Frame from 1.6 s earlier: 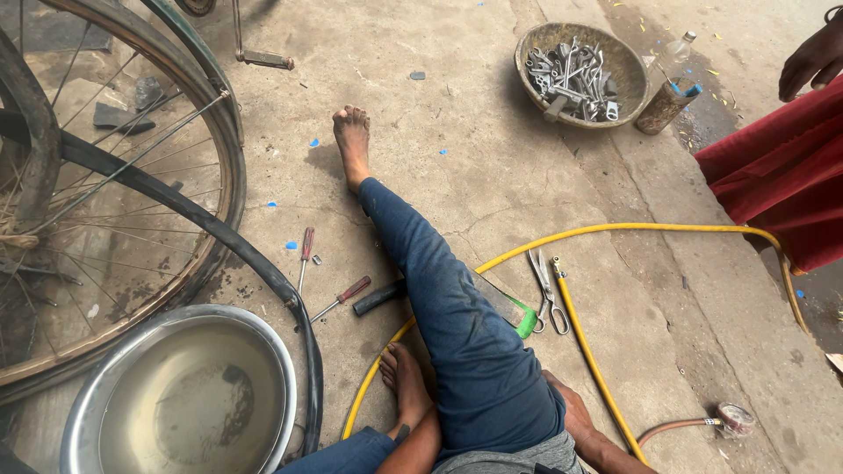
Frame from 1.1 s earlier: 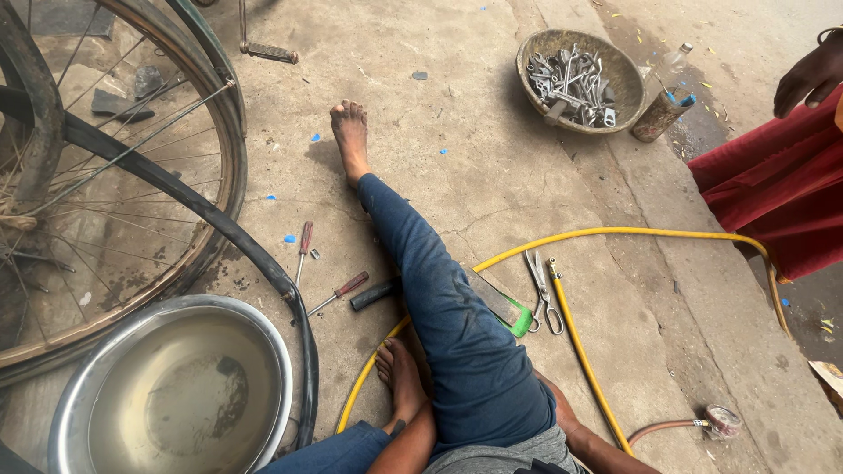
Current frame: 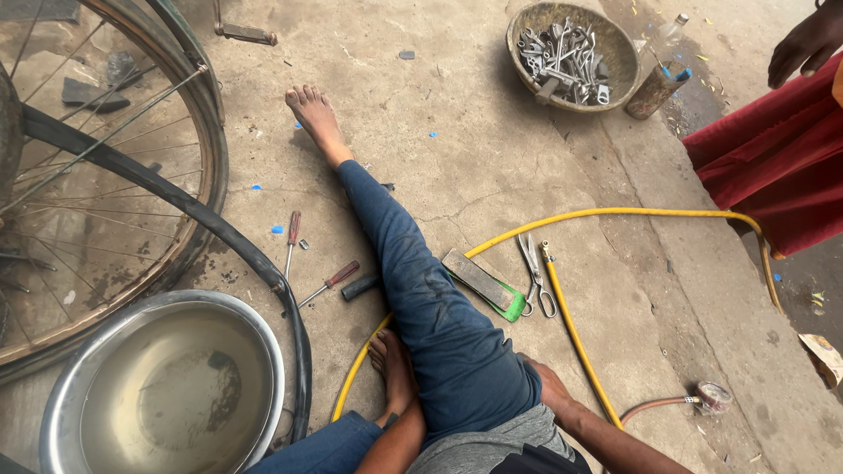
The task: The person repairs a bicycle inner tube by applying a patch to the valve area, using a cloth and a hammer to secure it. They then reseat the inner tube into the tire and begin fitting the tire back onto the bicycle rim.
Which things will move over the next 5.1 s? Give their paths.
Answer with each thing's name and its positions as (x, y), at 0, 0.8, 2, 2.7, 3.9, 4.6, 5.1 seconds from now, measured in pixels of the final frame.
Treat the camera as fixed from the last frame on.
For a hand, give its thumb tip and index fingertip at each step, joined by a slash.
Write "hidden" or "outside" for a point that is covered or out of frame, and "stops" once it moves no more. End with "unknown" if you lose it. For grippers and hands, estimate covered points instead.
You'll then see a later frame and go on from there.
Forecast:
orange-brown banknote: hidden hidden (611, 328) (429, 315) (430, 326) (440, 326) (436, 334)
folded green banknote: hidden (595, 405) (615, 348) (463, 326) hidden hidden (472, 328)
left hand: (399, 340)/(377, 325) (400, 346)/(369, 333) (401, 336)/(379, 330) (423, 314)/(423, 316) (406, 325)/(411, 321) (409, 331)/(415, 326) (426, 339)/(422, 320)
right hand: (506, 372)/(505, 365) (590, 409)/(587, 411) (625, 328)/(605, 321) (459, 308)/(453, 307) (435, 327)/(435, 331) (448, 325)/(452, 333) (453, 338)/(451, 335)

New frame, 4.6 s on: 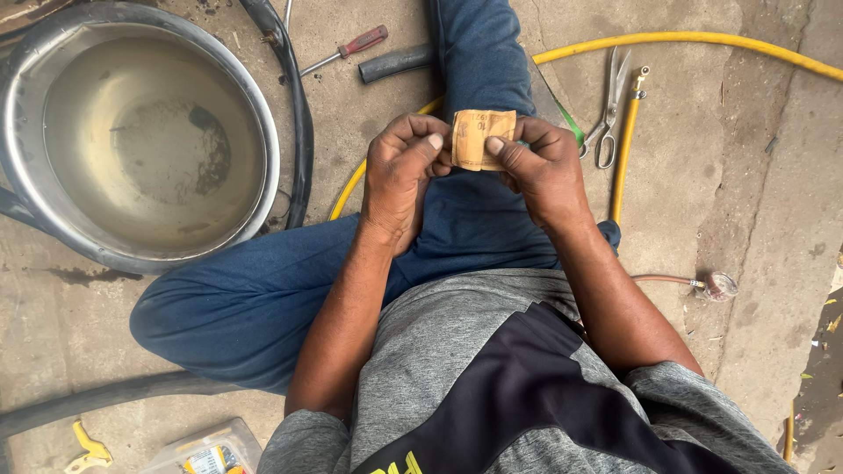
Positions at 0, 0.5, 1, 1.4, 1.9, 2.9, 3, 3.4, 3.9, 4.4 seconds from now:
orange-brown banknote: (482, 140) (474, 149) (475, 143) (468, 128) (446, 139) (398, 148) (416, 135) (510, 112) (497, 145) (507, 164)
folded green banknote: hidden (521, 153) hidden hidden hidden hidden hidden (439, 160) (463, 181) (478, 196)
left hand: (441, 136)/(449, 131) (462, 152)/(462, 126) (436, 138)/(430, 129) (430, 129)/(436, 136) (436, 132)/(447, 126) (408, 121)/(441, 114) (410, 120)/(439, 115) (432, 114)/(459, 142) (464, 153)/(469, 162) (491, 169)/(485, 166)
right hand: (493, 141)/(493, 152) (493, 159)/(491, 154) (514, 144)/(509, 144) (496, 132)/(503, 140) (487, 157)/(489, 145) (435, 167)/(430, 156) (449, 156)/(444, 150) (515, 138)/(524, 124) (532, 187)/(520, 166) (518, 158)/(512, 150)

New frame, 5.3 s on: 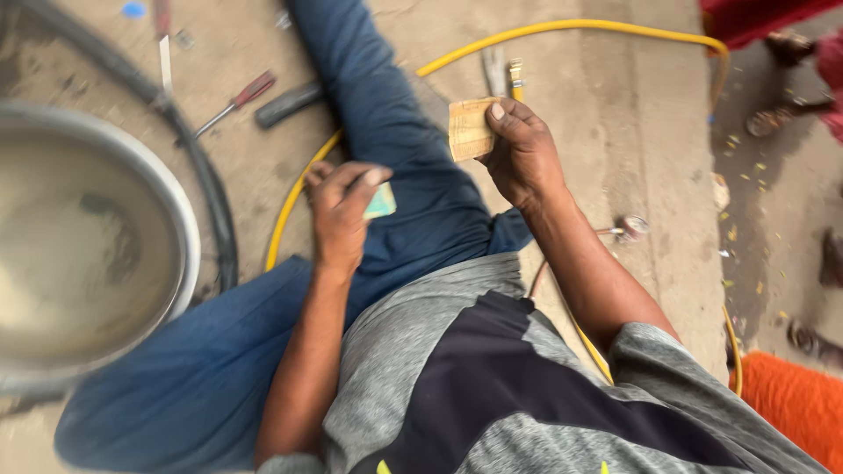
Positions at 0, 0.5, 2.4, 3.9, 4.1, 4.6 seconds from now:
orange-brown banknote: (472, 129) (793, 61) hidden hidden hidden hidden
folded green banknote: (379, 201) (329, 197) (322, 194) (377, 177) (390, 177) (352, 176)
left hand: (378, 175)/(388, 178) (319, 167)/(334, 171) (314, 166)/(326, 173) (355, 174)/(370, 163) (375, 177)/(379, 167) (341, 165)/(345, 161)
right hand: (498, 108)/(484, 107) (833, 66)/(824, 68) outside (357, 166)/(338, 173) (343, 176)/(320, 167) (382, 151)/(354, 176)

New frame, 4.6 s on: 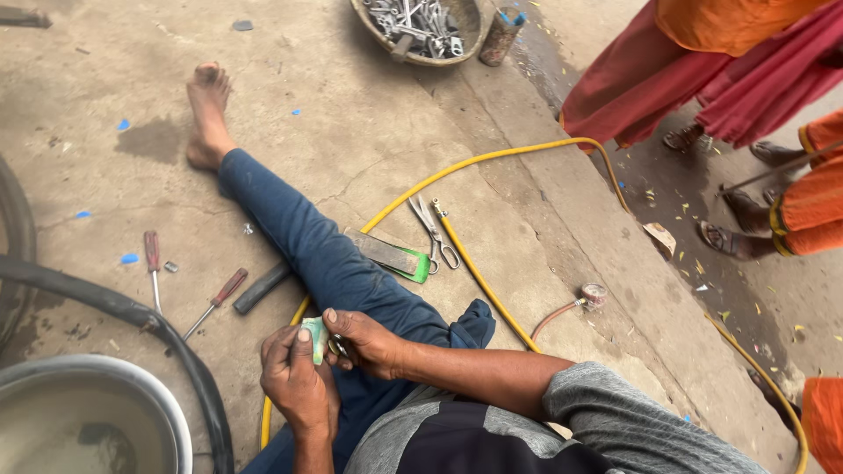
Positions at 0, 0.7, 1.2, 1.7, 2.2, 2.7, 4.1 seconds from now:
folded green banknote: (314, 338) (408, 325) (464, 322) (483, 291) (485, 322) hidden hidden
left hand: (302, 332)/(306, 328) (380, 343)/(376, 321) (448, 342)/(466, 335) (477, 318)/(478, 314) (469, 315)/(471, 314) (482, 319)/(485, 315) (392, 274)/(389, 256)
right hand: (331, 310)/(316, 337) (411, 327)/(409, 315) (461, 326)/(460, 324) (480, 305)/(474, 307) (480, 329)/(479, 335) (442, 291)/(448, 275) (456, 309)/(462, 278)

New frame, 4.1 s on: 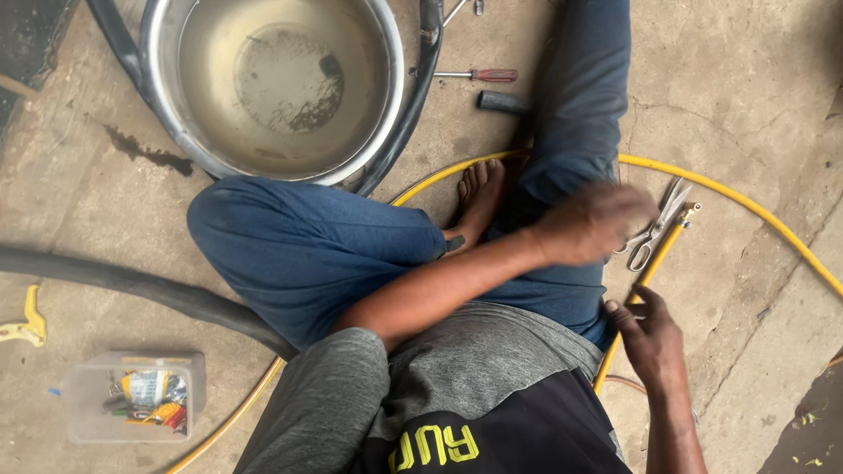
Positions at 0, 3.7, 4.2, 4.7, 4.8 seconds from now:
black bicycle inner tube: (428, 53) outside outside outside outside
left hand: (628, 226)/(654, 212) outside unknown
right hand: (615, 305)/(642, 290) (616, 190)/(612, 187) (684, 160)/(703, 137) unknown

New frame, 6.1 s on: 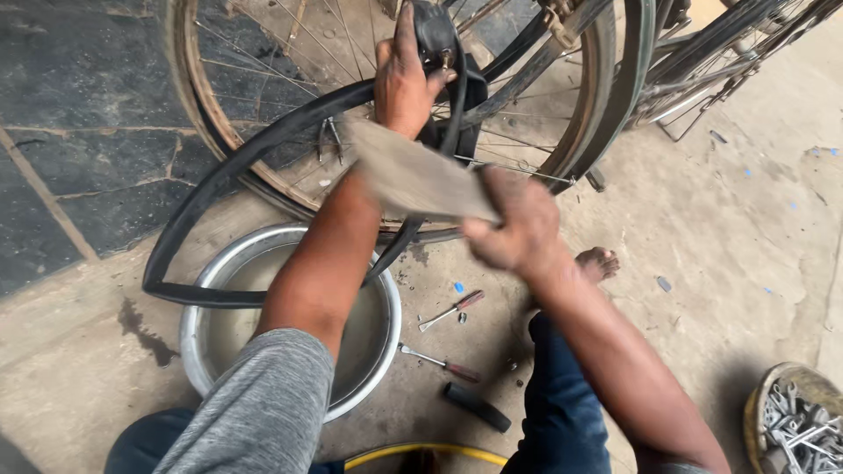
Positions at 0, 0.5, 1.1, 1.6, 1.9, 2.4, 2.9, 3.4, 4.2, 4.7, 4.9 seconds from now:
black bicycle inner tube: (353, 95) (351, 92) (352, 88) (349, 90) (349, 95) (340, 102) (311, 117) (348, 102) (344, 114) (344, 120) (345, 121)
flat gray metal bar: (424, 180) (408, 110) (405, 94) (444, 58) (348, 165) (399, 117) (365, 129) (418, 85) (346, 236) (412, 218) (439, 221)
left hand: (454, 71)/outside (449, 66)/outside (448, 62)/outside (454, 69)/outside (454, 75)/outside (454, 77)/(404, 9) (450, 85)/(397, 10) (444, 91)/(400, 19) (435, 44)/outside (426, 77)/(402, 10) (434, 74)/(407, 11)
right hand: (486, 175)/(457, 132) (479, 174)/(451, 121) (469, 181)/(450, 124) (461, 171)/(449, 112) (445, 213)/(427, 194) (448, 171)/(418, 115) (476, 173)/(451, 120) (456, 181)/(432, 120) (435, 267)/(419, 223) (481, 262)/(471, 222) (500, 258)/(491, 222)

